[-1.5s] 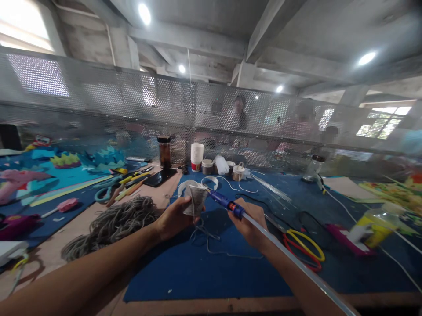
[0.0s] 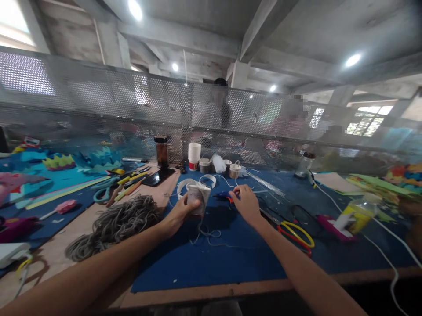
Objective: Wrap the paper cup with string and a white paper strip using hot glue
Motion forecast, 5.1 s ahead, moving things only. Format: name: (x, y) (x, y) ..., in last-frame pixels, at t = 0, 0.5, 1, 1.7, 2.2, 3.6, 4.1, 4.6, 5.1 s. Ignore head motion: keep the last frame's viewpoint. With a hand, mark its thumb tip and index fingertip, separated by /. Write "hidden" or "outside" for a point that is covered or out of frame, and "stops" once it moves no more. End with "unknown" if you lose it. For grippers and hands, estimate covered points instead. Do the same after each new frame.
left hand: (201, 200)/(202, 195) (205, 204)/(202, 193) (206, 207)/(204, 195) (205, 206)/(206, 196) (205, 208)/(209, 197) (204, 210)/(209, 197) (205, 211)/(211, 197) (202, 201)/(212, 199) (200, 199)/(210, 200)
right hand: (230, 193)/(232, 194) (206, 203)/(209, 203) (216, 200)/(214, 199) (218, 195)/(218, 198) (218, 195)/(218, 198) (219, 197)/(218, 199) (218, 197)/(218, 199) (217, 194)/(217, 195) (209, 207)/(208, 206)

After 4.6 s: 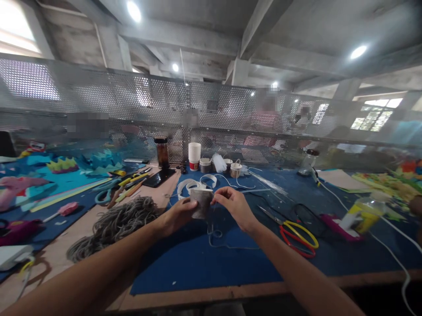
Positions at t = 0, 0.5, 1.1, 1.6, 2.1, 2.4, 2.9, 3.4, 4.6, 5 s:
string-wrapped paper cup: (200, 203) (199, 203) (199, 203) (198, 202) (196, 201) (196, 200) (195, 202) (194, 203) (194, 198) (193, 197)
blue hot glue gun: hidden (237, 200) (237, 200) (230, 196) (231, 178) (226, 186) (220, 199) stops
left hand: (200, 202)/(210, 199) (198, 199)/(209, 200) (195, 198)/(205, 196) (193, 195)/(204, 197) (190, 192)/(201, 195) (198, 198)/(203, 200) (201, 202)/(203, 199) (202, 203)/(199, 195) (200, 201)/(199, 196) (199, 200)/(199, 194)
right hand: (216, 195)/(215, 195) (207, 208)/(206, 206) (216, 198)/(217, 197) (232, 197)/(238, 203) (231, 185)/(230, 188) (223, 193)/(226, 201) (218, 204)/(222, 204) (218, 205)/(221, 205) (220, 204)/(224, 205) (221, 203)/(225, 204)

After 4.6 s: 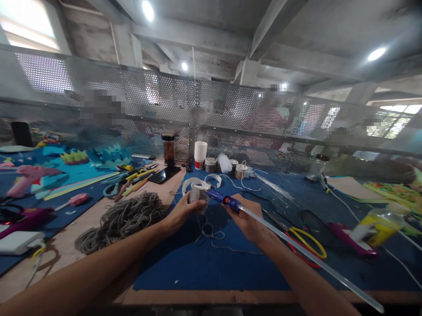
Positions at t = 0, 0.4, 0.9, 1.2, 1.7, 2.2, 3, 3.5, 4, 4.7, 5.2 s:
left hand: (206, 200)/(204, 195) (205, 199)/(204, 194) (202, 197)/(205, 193) (199, 196)/(205, 194) (197, 195)/(205, 193) (197, 195)/(205, 193) (198, 196)/(205, 194) (199, 196)/(205, 195) (200, 197)/(205, 195) (203, 199)/(205, 197) (205, 200)/(205, 197)

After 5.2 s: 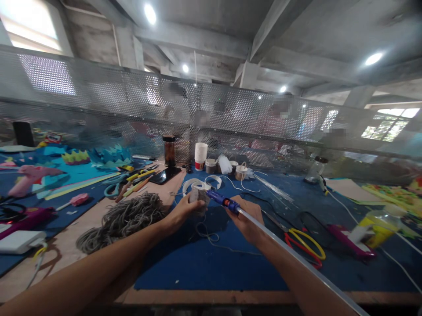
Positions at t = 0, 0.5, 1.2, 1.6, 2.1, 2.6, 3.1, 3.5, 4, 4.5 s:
blue hot glue gun: (225, 202) (225, 203) (224, 203) (226, 202) (241, 183) (243, 194) (246, 198) stops
left hand: (205, 201)/(206, 197) (205, 201)/(204, 197) (206, 202)/(204, 196) (205, 200)/(204, 194) (198, 196)/(206, 193) (196, 192)/(207, 191) (205, 199)/(211, 195) (207, 201)/(211, 196) (205, 200)/(213, 198) (210, 205)/(214, 203)
right hand: (227, 207)/(230, 208) (228, 208)/(229, 208) (227, 208)/(229, 208) (229, 207)/(230, 208) (237, 189)/(239, 194) (243, 193)/(250, 204) (209, 207)/(214, 204) (213, 206)/(213, 207) (214, 203)/(213, 204) (217, 199)/(216, 203)

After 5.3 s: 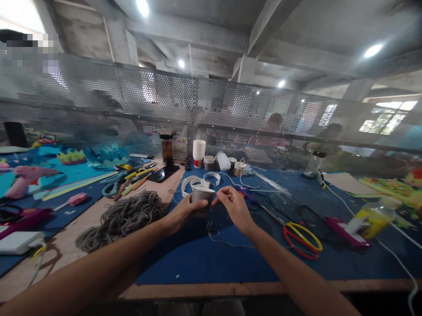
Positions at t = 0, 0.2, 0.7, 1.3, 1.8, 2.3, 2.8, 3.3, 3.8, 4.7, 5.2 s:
right hand: (219, 191)/(218, 196) (219, 191)/(218, 195) (218, 192)/(217, 196) (218, 192)/(218, 197) (218, 192)/(218, 197) (218, 192)/(219, 197) (217, 194)/(218, 195) (214, 199)/(214, 200) (216, 196)/(217, 199) stops

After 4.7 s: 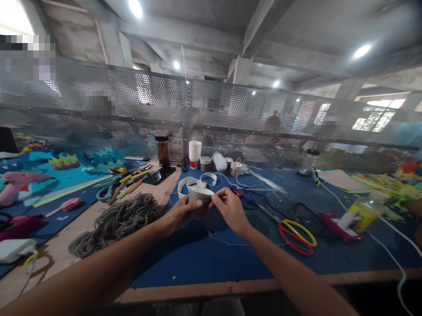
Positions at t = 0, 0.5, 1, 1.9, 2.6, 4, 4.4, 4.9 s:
blue hot glue gun: (239, 192) (239, 192) (239, 192) (239, 193) (239, 172) (221, 203) stops
left hand: (203, 202)/(210, 197) (204, 201)/(210, 197) (203, 200)/(210, 195) (193, 194)/(206, 193) (197, 198)/(205, 198) (203, 201)/(200, 195) stops
right hand: (213, 195)/(215, 199) (213, 194)/(216, 198) (211, 197)/(212, 200) (244, 195)/(248, 194) (242, 181)/(241, 182) (219, 210)/(223, 209) (219, 211)/(222, 210) (222, 212)/(223, 210)

